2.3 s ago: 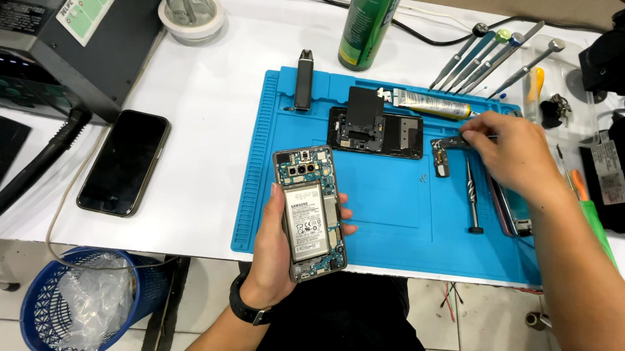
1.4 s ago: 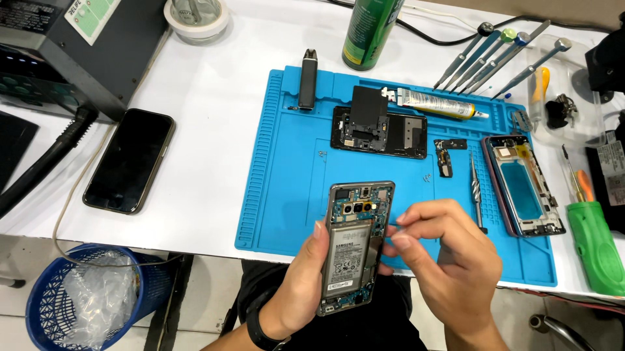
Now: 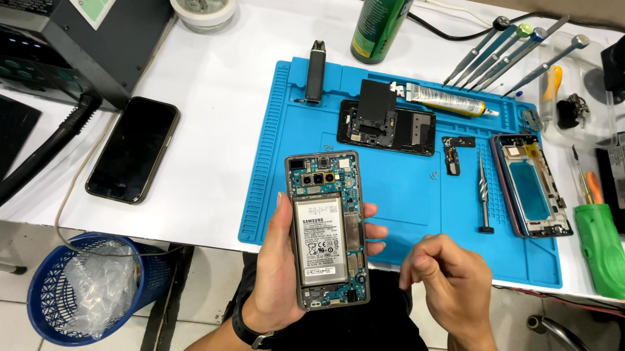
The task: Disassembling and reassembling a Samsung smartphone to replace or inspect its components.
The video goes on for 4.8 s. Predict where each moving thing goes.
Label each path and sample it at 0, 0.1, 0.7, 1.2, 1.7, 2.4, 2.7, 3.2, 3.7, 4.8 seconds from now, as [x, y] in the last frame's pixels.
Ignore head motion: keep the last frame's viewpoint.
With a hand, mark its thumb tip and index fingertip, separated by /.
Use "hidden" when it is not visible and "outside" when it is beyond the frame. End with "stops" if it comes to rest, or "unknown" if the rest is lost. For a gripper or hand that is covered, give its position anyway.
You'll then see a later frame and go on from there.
opened Samsung phone with exposed battery: [327, 231] [327, 231] [328, 234] [323, 233] [313, 227] [319, 232] [318, 233] [319, 234] [315, 231] [323, 231]
left hand: [280, 195]/[361, 193] [280, 195]/[359, 191] [283, 204]/[371, 209] [280, 221]/[354, 198] [268, 216]/[340, 188] [273, 220]/[350, 195] [276, 224]/[351, 197] [278, 224]/[349, 196] [279, 221]/[344, 192] [274, 209]/[353, 191]
right hand: [417, 248]/[415, 264] [421, 251]/[425, 284] [417, 281]/[418, 296] [368, 261]/[369, 239] [386, 254]/[383, 249] [372, 260]/[371, 234] [365, 258]/[367, 238] [364, 258]/[366, 241] [358, 257]/[358, 238] [370, 256]/[365, 265]

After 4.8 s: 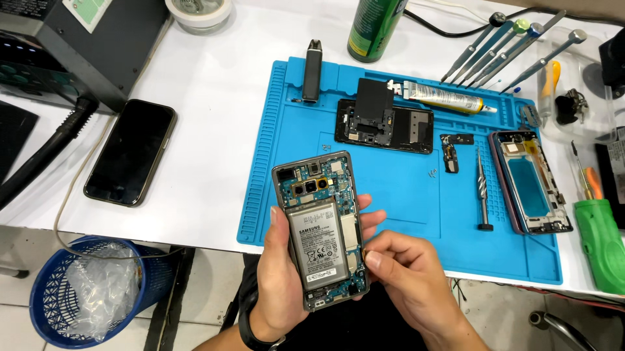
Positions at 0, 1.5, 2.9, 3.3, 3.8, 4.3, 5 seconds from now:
opened Samsung phone with exposed battery: [320, 230] [327, 198] [319, 207] [332, 210] [328, 208] [319, 205] [319, 205]
replacement screen with frame and blue film: [530, 182] [542, 182] [554, 184] [484, 174] [343, 216] [309, 231] [320, 242]
left hand: [271, 208]/[350, 190] [301, 196]/[300, 155] [296, 230]/[271, 159] [316, 229]/[287, 167] [338, 273]/[328, 153] [248, 207]/[329, 157] [260, 200]/[351, 170]
right hand: [369, 254]/[364, 263] [524, 224]/[594, 202] [558, 230]/[600, 220] [522, 235]/[546, 214] [369, 282]/[411, 254] [379, 262]/[374, 242] [378, 265]/[376, 268]

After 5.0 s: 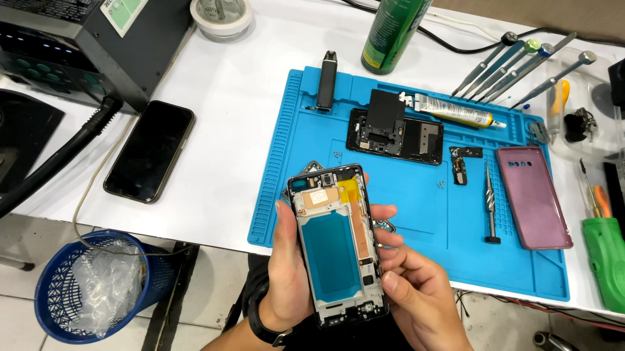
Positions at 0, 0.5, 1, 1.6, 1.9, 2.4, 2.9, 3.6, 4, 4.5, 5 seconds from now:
replacement screen with frame and blue film: [337, 245] [338, 247] [346, 254] [354, 267] [353, 273] [353, 271] [354, 271] [353, 268] [352, 266] [351, 268] [340, 266]
left hand: [276, 203]/[364, 178] [279, 200]/[368, 180] [289, 214]/[390, 223] [308, 233]/[368, 250] [304, 230]/[347, 219] [307, 222]/[359, 214] [308, 219]/[371, 216] [305, 215]/[385, 223] [305, 212]/[392, 217] [296, 208]/[344, 162] [283, 202]/[339, 165]
right hand: [385, 273]/[383, 276] [384, 273]/[362, 255] [390, 286]/[374, 245] [386, 295]/[376, 254] [388, 306]/[376, 264] [391, 310]/[389, 260] [386, 308]/[383, 261] [392, 301]/[372, 281] [378, 305]/[374, 279] [403, 315]/[374, 295] [387, 334]/[368, 287]

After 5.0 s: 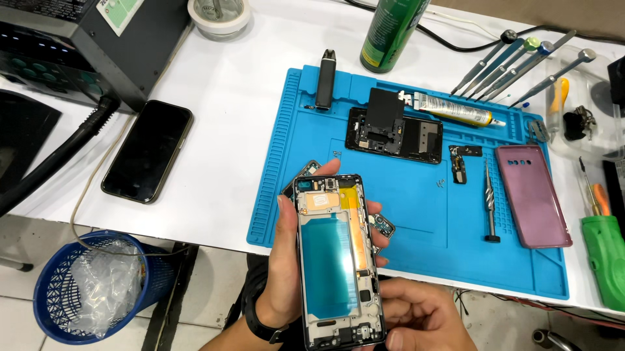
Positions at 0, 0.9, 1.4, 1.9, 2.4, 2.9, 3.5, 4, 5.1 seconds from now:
replacement screen with frame and blue film: [339, 263] [277, 229] [278, 228] [281, 232] [291, 238] [308, 251] [323, 248] [404, 227] [380, 191]
left hand: [281, 198]/[338, 162] [208, 180]/[263, 134] [211, 179]/[265, 134] [214, 181]/[269, 136] [230, 207]/[276, 147] [254, 227]/[292, 161] [257, 233]/[292, 161] [289, 229]/[312, 143] [340, 190]/[317, 121]
right hand: [386, 331]/[368, 284] [402, 249]/[396, 241] [377, 204]/[377, 211] [373, 203]/[380, 216] [385, 217]/[378, 223] [363, 265]/[360, 267] [398, 248]/[340, 239] [466, 256]/[386, 230] [401, 232]/[403, 191]

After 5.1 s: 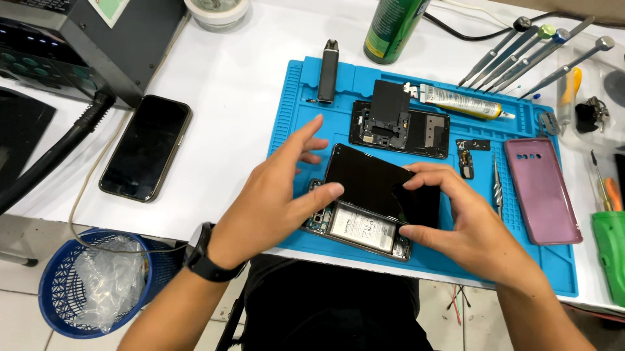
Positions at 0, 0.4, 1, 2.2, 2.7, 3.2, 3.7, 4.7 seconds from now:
replacement screen with frame and blue film: [383, 188] [387, 191] [390, 180] [377, 185] [374, 182] stops
left hand: [342, 188]/[318, 116] [357, 231]/[384, 148] [366, 214]/[381, 151] [358, 212]/[379, 154] [362, 211]/[378, 157] [366, 211]/[382, 153] stops
right hand: [405, 230]/[407, 188] [407, 227]/[412, 191] [443, 214]/[453, 166] [444, 219]/[454, 184] [413, 218]/[410, 180] stops

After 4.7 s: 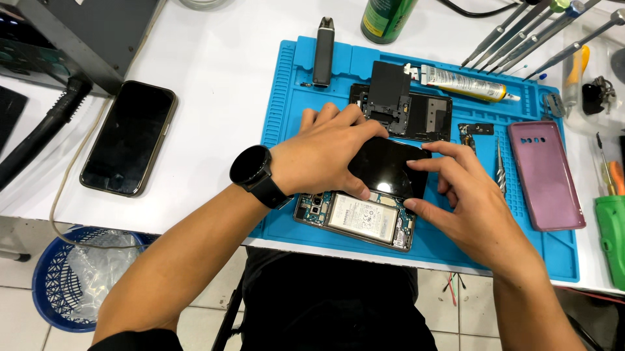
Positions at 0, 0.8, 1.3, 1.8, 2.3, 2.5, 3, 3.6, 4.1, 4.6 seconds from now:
silver spiral-grip precision screwdriver: [501, 177] [501, 177] [560, 221] [453, 277] [428, 256] stops
right hand: [411, 204]/[408, 168] [513, 187]/[523, 171] [535, 201]/[530, 181] [429, 247]/[420, 234] [411, 236]/[407, 231] stops

